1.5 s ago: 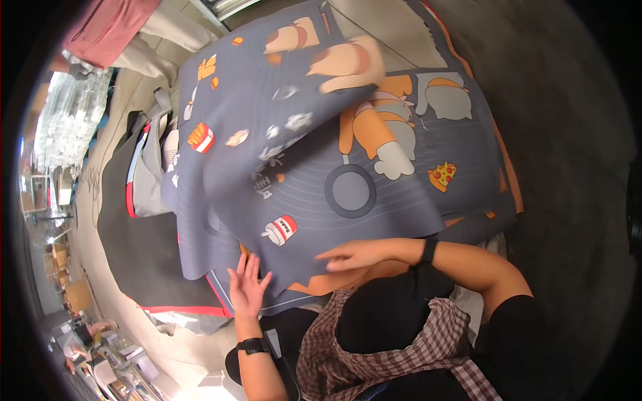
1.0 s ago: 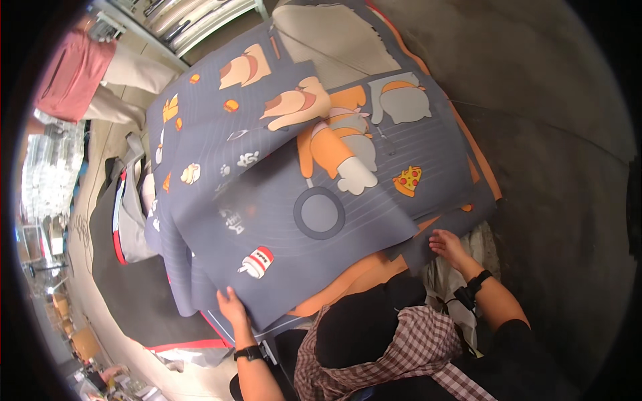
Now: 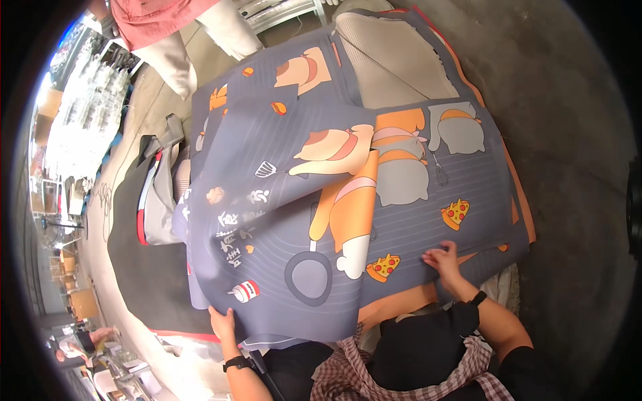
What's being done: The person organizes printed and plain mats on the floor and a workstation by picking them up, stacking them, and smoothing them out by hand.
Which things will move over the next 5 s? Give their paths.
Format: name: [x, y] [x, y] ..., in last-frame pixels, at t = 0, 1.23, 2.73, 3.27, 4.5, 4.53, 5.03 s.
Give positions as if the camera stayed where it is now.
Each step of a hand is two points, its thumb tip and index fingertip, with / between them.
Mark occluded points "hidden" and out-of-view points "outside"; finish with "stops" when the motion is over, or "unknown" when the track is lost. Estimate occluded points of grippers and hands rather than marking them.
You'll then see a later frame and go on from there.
gray mat with orange chef cat and frying pan: [279, 226] [285, 226] [209, 296] [309, 250] [439, 292] stops
gray mat with gray cats and pizza: [436, 185] [448, 187] hidden [308, 212] hidden hidden hidden
gray corgi mat: hidden hidden hidden [449, 184] [351, 189] [339, 198] [356, 205]
orange shiba face mat: hidden hidden hidden hidden [455, 182] [455, 182] [423, 179]
left hand: [230, 308]/[210, 302] [219, 297]/[201, 280] [233, 300]/[213, 289] [242, 282]/[247, 275] [399, 313]/[404, 311] [398, 313]/[403, 311] [402, 301]/[410, 296]
right hand: [431, 246]/[433, 241] [463, 170]/[477, 161] [452, 208]/[457, 188] [313, 307]/[297, 289] [407, 238]/[406, 220] [416, 232]/[414, 216] [493, 207]/[508, 197]

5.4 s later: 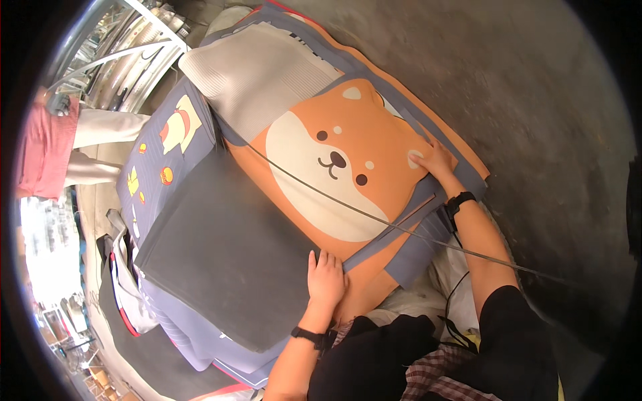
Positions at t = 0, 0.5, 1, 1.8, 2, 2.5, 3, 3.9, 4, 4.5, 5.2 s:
orange shiba face mat: [331, 170] [330, 170] [306, 181] [271, 232] [265, 229] [236, 248] [236, 248] [236, 248] [236, 248] hidden hidden
gray corgi mat: hidden hidden [369, 156] [356, 160] [357, 157] [302, 214] [288, 218] hidden hidden hidden hidden
gray kitchen utensil print mat: hidden hidden hidden hidden hidden [408, 184] [380, 179] [306, 216] [290, 221] [262, 232] [184, 265]
beige ribbed mats: [256, 75] [256, 75] [256, 75] [256, 75] [256, 75] [256, 75] [256, 75] [317, 127] [316, 122] [320, 136] [320, 154]
left hand: [345, 271]/[338, 255] [343, 266]/[340, 257] [338, 215]/[343, 197] [324, 260]/[323, 242] [323, 258]/[323, 239] [324, 273]/[281, 193] [294, 261]/[291, 240] [349, 236]/[340, 226] [370, 238]/[363, 227] [326, 282]/[327, 277] [182, 331]/[188, 328]
right hand: [412, 155]/[428, 140] [411, 156]/[416, 135] [334, 206]/[333, 206] [420, 185]/[431, 168] [418, 168]/[432, 157] [280, 271]/[274, 248] [436, 161]/[445, 146] [393, 210]/[389, 208] [403, 200]/[401, 198] [377, 205]/[383, 208] [293, 262]/[298, 264]

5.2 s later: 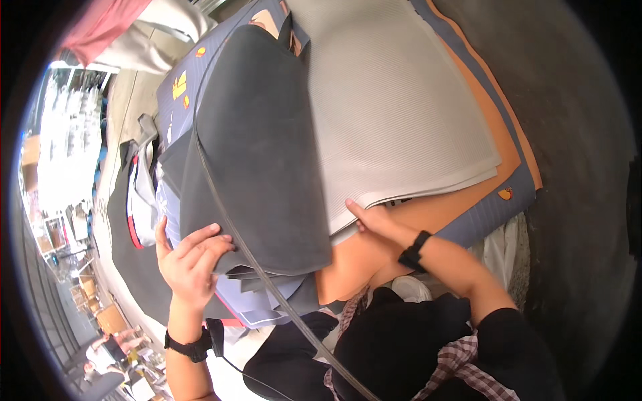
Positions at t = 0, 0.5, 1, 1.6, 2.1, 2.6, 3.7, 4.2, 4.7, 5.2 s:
gray mat with orange chef cat and frying pan: [241, 291] [241, 291] [241, 291] [214, 273] hidden hidden [208, 249] [208, 242] [206, 233] [216, 231]
gray kitchen utensil print mat: [256, 160] [205, 193] [235, 213] [203, 194] [199, 190] [200, 182] [246, 151] [263, 158] [214, 168] [325, 156]
beige ribbed mats: [396, 105] [332, 116] [345, 80] [328, 167] [307, 189] [316, 161] [358, 66] [347, 29] [373, 40] hidden
left hand: [216, 248]/[224, 246] [165, 239]/[168, 229] [329, 285]/[333, 280] [267, 265]/[270, 250] [264, 257]/[266, 253] [245, 244]/[251, 222] [320, 232]/[324, 239] [309, 246]/[316, 234] [243, 243]/[255, 241] [352, 260]/[358, 261]
right hand: [349, 201]/[350, 206] [306, 221]/[310, 201] [353, 234]/[341, 234] [271, 175]/[267, 196] [164, 154]/[172, 173] [166, 161]/[178, 173] [309, 222]/[312, 219] [327, 243]/[324, 223] [533, 101]/[515, 77] unknown

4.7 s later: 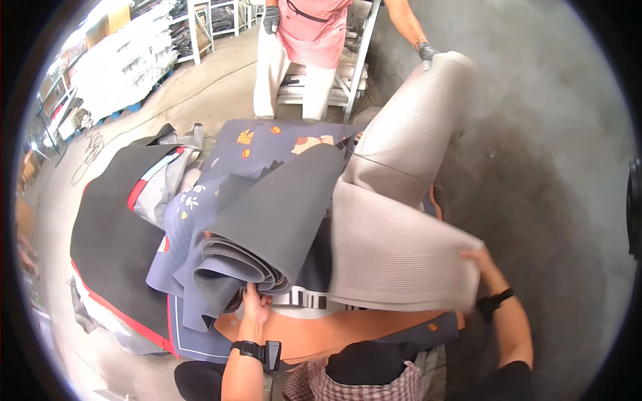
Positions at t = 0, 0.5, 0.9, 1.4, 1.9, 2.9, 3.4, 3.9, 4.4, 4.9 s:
gray kitchen utensil print mat: [276, 216] [332, 254] [332, 254] [332, 254] [332, 254] [332, 254] [335, 252] [335, 249] [343, 251] [350, 258]
beige ribbed mats: [396, 206] [462, 113] [395, 26] [263, 87] [237, 78] hidden hidden hidden hidden hidden
long thin dark wire: [381, 163] [381, 163] [381, 163] [381, 163] [381, 163] [381, 163] [381, 163] [450, 171] [522, 184] [580, 200]
left hand: [252, 273]/[261, 277] [306, 335]/[309, 339] [267, 335]/[266, 327] [248, 327]/[247, 318] [242, 328]/[242, 318] [249, 317]/[249, 307] [247, 302]/[245, 293] [239, 314]/[230, 304] [244, 314]/[239, 300] [247, 315]/[243, 301]
right hand: [461, 253]/[455, 242] [558, 106]/[551, 102] [432, 10]/[415, 4] [335, 78]/[313, 82] [457, 257]/[456, 254] [303, 310]/[298, 287] [310, 310]/[308, 288] [278, 297]/[270, 278] [291, 283]/[292, 271] [483, 130]/[486, 130]

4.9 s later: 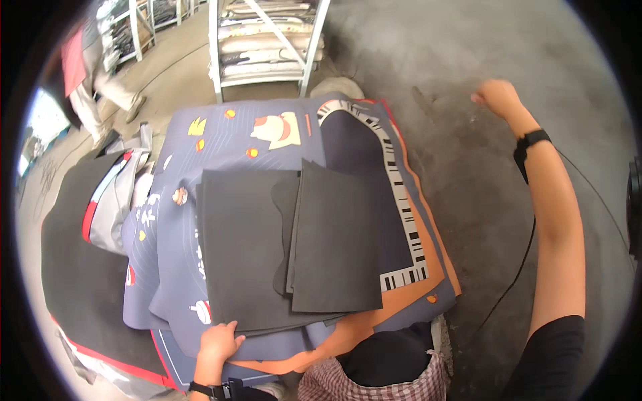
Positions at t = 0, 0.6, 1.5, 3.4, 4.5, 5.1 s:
orange shiba face mat: [284, 216] hidden hidden hidden [350, 238] [380, 240]
gray kitchen utensil print mat: [339, 241] [339, 241] [339, 241] [339, 241] [347, 202] hidden
left hand: [243, 336]/[233, 321] [243, 318]/[234, 307] [272, 304]/[261, 292] [255, 331]/[241, 318] [251, 342]/[243, 328] [225, 313]/[203, 300]
right hand: [476, 96]/[478, 95] [581, 337]/[582, 324] [598, 320]/[609, 305] [561, 252]/[574, 229] [381, 264]/[385, 258] [428, 294]/[429, 294]

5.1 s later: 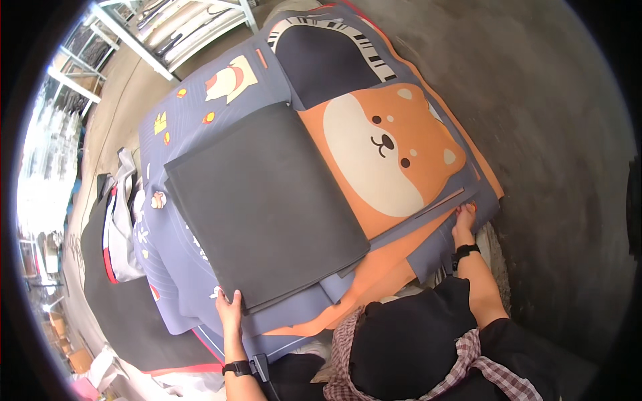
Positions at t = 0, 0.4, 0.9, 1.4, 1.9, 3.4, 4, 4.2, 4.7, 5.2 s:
gray mat with orange chef cat and frying pan: [189, 266] [189, 266] [189, 266] [189, 266] [189, 266] [285, 206] [280, 209] [278, 209] [285, 226] [288, 228]
gray mat with gray cats and pizza: hidden hidden hidden [382, 142] [381, 154] [402, 144] stops
left hand: [240, 291]/[219, 285] [226, 279]/[230, 274] [275, 282]/[276, 253] [270, 271]/[274, 255] [263, 285]/[264, 276] [253, 309]/[238, 309] [245, 314]/[228, 308] [251, 319]/[235, 311] [268, 336]/[258, 328] [258, 329]/[241, 322]
right hand: [465, 201]/[466, 201] [319, 269]/[301, 234] [289, 238]/[284, 206] [483, 156]/[494, 148] [402, 197]/[406, 192] [467, 167]/[473, 154] [313, 114]/[303, 133] [291, 112]/[287, 122] [313, 153]/[299, 155] [286, 171]/[283, 166]

